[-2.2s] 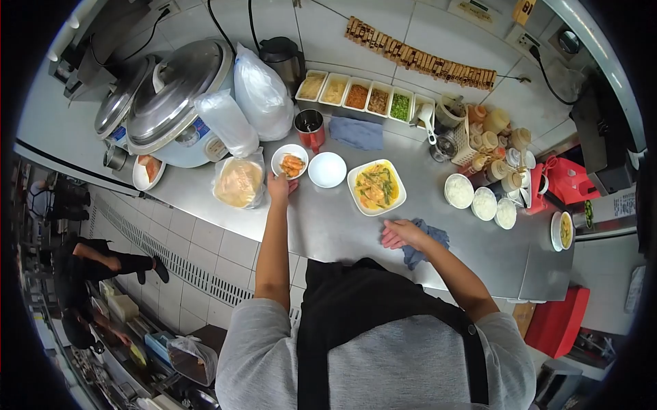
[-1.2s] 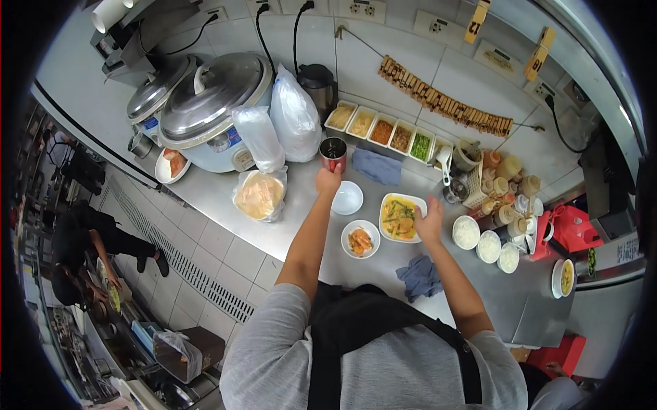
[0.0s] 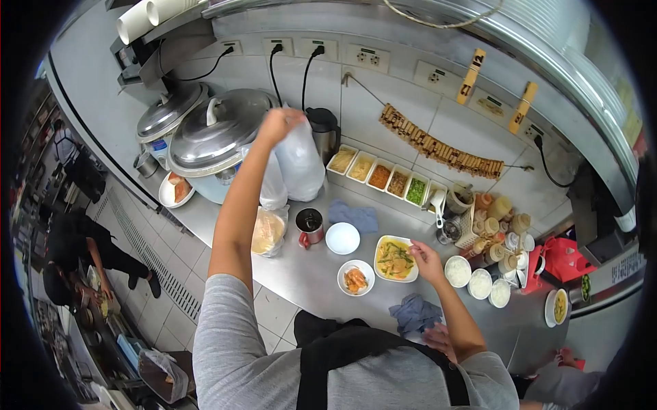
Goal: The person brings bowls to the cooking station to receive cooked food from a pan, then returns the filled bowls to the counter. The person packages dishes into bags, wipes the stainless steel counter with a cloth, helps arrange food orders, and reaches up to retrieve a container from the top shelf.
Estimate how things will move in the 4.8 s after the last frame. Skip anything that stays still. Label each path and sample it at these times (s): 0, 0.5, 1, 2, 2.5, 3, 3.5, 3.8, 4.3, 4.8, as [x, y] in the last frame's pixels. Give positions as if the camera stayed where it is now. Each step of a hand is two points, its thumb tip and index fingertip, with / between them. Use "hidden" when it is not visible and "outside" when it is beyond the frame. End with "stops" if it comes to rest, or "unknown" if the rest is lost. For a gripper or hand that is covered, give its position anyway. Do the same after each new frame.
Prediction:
square white container of yellow curry: [396, 258] [394, 260] [394, 260] [394, 260] [394, 260] [402, 264] [396, 276] [407, 261] [388, 227] [379, 218]
clear plastic bag: [296, 128] [350, 174] [381, 186] [229, 234] [330, 198] [387, 207] [399, 230] [396, 241] [389, 233] [398, 238]
folded blue cloth: [353, 215] [353, 215] [351, 214] [349, 212] [420, 327] stops
left hand: [302, 120]/[301, 117] [324, 122]/[334, 121] [344, 197]/[339, 179] [244, 261]/[212, 245] [331, 225]/[315, 214] [375, 229]/[383, 206] [379, 253]/[399, 239] [387, 269]/[398, 263] [393, 272]/[397, 259] [393, 240]/[393, 229]
right hand: [413, 251]/[411, 244] [369, 210]/[384, 194] [416, 192]/[406, 206] [355, 212]/[352, 202] [421, 296]/[427, 283] [425, 273]/[421, 268] [421, 277]/[420, 266] [426, 269]/[426, 267] [401, 245]/[401, 245] [374, 284]/[375, 293]

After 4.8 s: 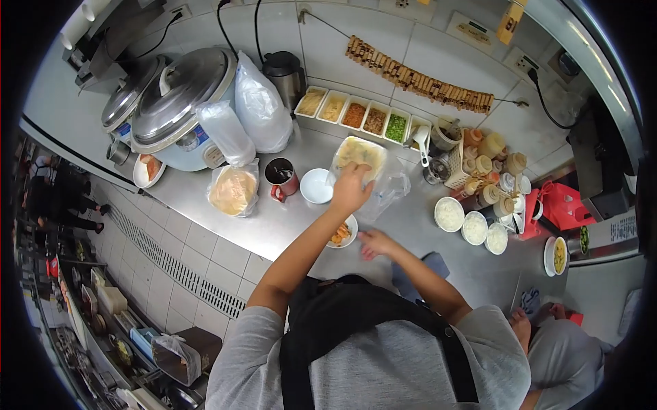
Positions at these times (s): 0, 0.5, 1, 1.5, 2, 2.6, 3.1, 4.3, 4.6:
small white bowl of orange food: [343, 232] [373, 233] [404, 199] [399, 170] [384, 158] [355, 150] stops
square white container of yellow curry: [360, 160] [360, 160] [360, 160] [360, 160] [360, 160] [315, 152] stops
clear plastic bag: [376, 180] [378, 177] [380, 172] [377, 179] [362, 171] [340, 165] stops
empty white bowl: [318, 186] [318, 186] [318, 186] [317, 186] [311, 216] [316, 220] [228, 213] [201, 184] [202, 184]
left hand: [372, 183]/[370, 170] [381, 188]/[381, 171] [401, 189]/[404, 181] [318, 197]/[328, 201] [313, 229]/[324, 234] [312, 233]/[319, 245] [226, 228]/[241, 237] [189, 200]/[202, 207] [228, 232]/[234, 243]
right hand: [358, 233]/[361, 242] [387, 237]/[386, 240] [406, 193]/[402, 198] [394, 180]/[418, 165] [384, 166]/[404, 160] [361, 158]/[386, 147] [323, 240]/[326, 230] [307, 235]/[312, 219] [411, 261]/[435, 249]

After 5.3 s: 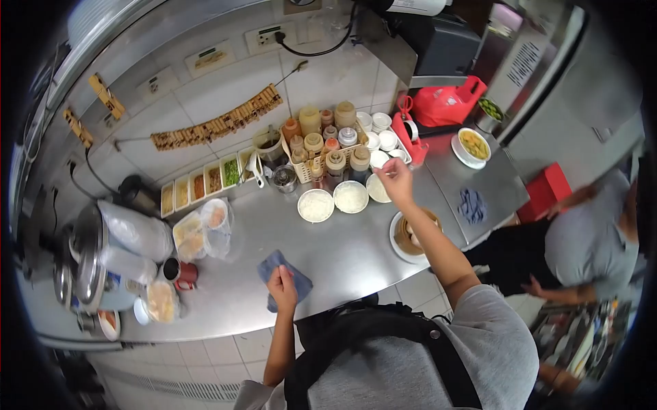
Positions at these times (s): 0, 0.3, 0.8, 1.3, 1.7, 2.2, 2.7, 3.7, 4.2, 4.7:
squeeze bottle of brown sauce: [335, 168] [335, 168] [337, 164] [450, 199] [474, 208] [454, 203] [342, 225] [279, 243] stops
left hand: [281, 268]/[290, 278] [298, 301]/[310, 309] [279, 290]/[292, 299] [293, 267]/[303, 278] [313, 261]/[319, 273] [308, 268]/[315, 280] [294, 289]/[304, 299] [314, 269]/[319, 278] [306, 273]/[312, 281] unknown
right hand: [377, 169]/[383, 167] [362, 160]/[374, 145] [333, 171]/[348, 158] [451, 208]/[453, 184] [461, 218]/[453, 209] [443, 215]/[434, 205] [335, 241]/[337, 213] [315, 228]/[310, 225] [343, 180]/[344, 190] [370, 142]/[369, 140]

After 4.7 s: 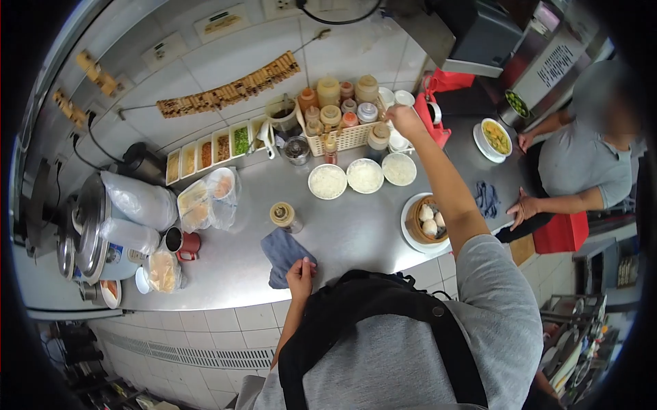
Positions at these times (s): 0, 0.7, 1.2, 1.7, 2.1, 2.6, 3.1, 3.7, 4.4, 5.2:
crumpled blue cloth: [487, 199] [487, 199] [485, 203] [504, 198] [504, 198] [504, 198] [522, 191] stops
bamboo dumpling steamer on a white plate: [427, 221] [427, 221] [428, 222] [447, 209] [458, 202] [463, 201] [467, 181] [489, 145] stops
wooden clothespin: hidden [451, 225] [509, 142] stops
white bowl of rice: [399, 169] [399, 169] [399, 169] [399, 169] [399, 169] [399, 169] [399, 169] [414, 172] [468, 136] [468, 136]
white bowl of rice: [364, 175] [364, 175] [364, 175] [364, 175] [364, 175] [364, 175] [364, 175] [364, 175] [364, 175] [396, 183]
right hand: [391, 121]/[390, 119] [466, 217]/[466, 225] [488, 183]/[489, 185] [507, 198]/[507, 191] unknown

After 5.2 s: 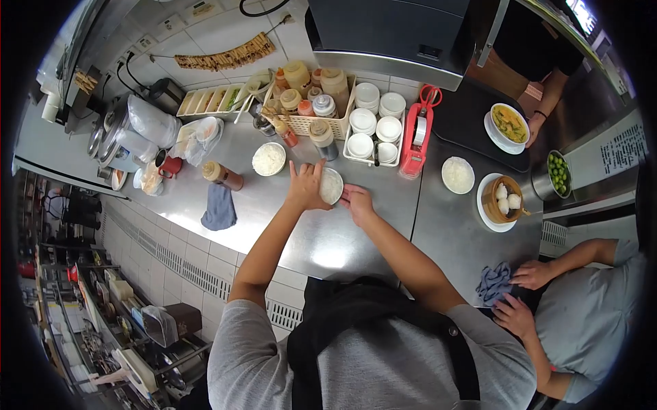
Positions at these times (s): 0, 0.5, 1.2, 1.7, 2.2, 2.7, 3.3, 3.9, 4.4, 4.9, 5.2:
white bowl of rice: [326, 187] [334, 185] [420, 218] [473, 213] stops
white bowl of rice: [269, 159] [269, 159] [269, 159] [269, 159] [271, 158] [273, 155] [404, 209] [437, 203] stops
white paper order ticket: outside outside outside outside outside outside outside outside [282, 139] [304, 132] [340, 117]
left hand: [328, 207]/[323, 160] [339, 207]/[327, 161] [415, 241]/[434, 196] [320, 160]/[289, 144] [285, 165]/[245, 146] [286, 166]/[252, 145] [403, 232]/[403, 184] [154, 25]/[145, 17] [266, 168]/[267, 158] [286, 156]/[289, 151] [290, 129]/[291, 124]
right hand: [346, 190]/[340, 187] [352, 209]/[350, 188] [488, 228]/[490, 233] [487, 236]/[488, 236] [480, 170]/[485, 156] [497, 181]/[504, 165] [493, 236]/[486, 236] [426, 244]/[432, 246] [278, 165]/[284, 145] [289, 153]/[293, 142] [317, 137]/[325, 125]

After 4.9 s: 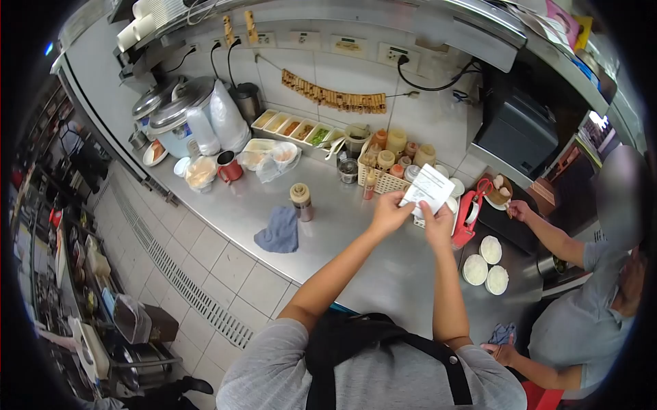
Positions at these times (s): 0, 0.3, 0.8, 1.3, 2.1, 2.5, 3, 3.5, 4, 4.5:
folded blue cloth: [278, 231] [278, 231] [278, 231] [278, 231] [278, 231] [278, 225] [343, 210] [413, 246] [431, 247] [398, 288]
squeeze bottle of brown sauce: [302, 201] [302, 201] [302, 201] [302, 201] [378, 193] [388, 191] stops
white paper order ticket: [428, 191] [449, 188] [453, 187] [474, 67] [498, 72] hidden hidden hidden hidden hidden
left hand: [412, 204]/[413, 201] [425, 185]/[425, 181] [419, 174]/[419, 173] [369, 256]/[371, 254] [380, 201]/[369, 184] [285, 231]/[284, 217] [350, 216]/[352, 205] [421, 257]/[427, 243] [442, 255]/[445, 242] [394, 298]/[408, 295]
right hand: [423, 202]/[424, 195] [443, 197]/[446, 191] [448, 195]/[452, 188] [479, 61]/[468, 71] [417, 234]/[423, 237] [425, 300]/[431, 299] [421, 305]/[424, 307] [421, 305]/[425, 305] [423, 305]/[426, 306] [453, 310]/[453, 315]

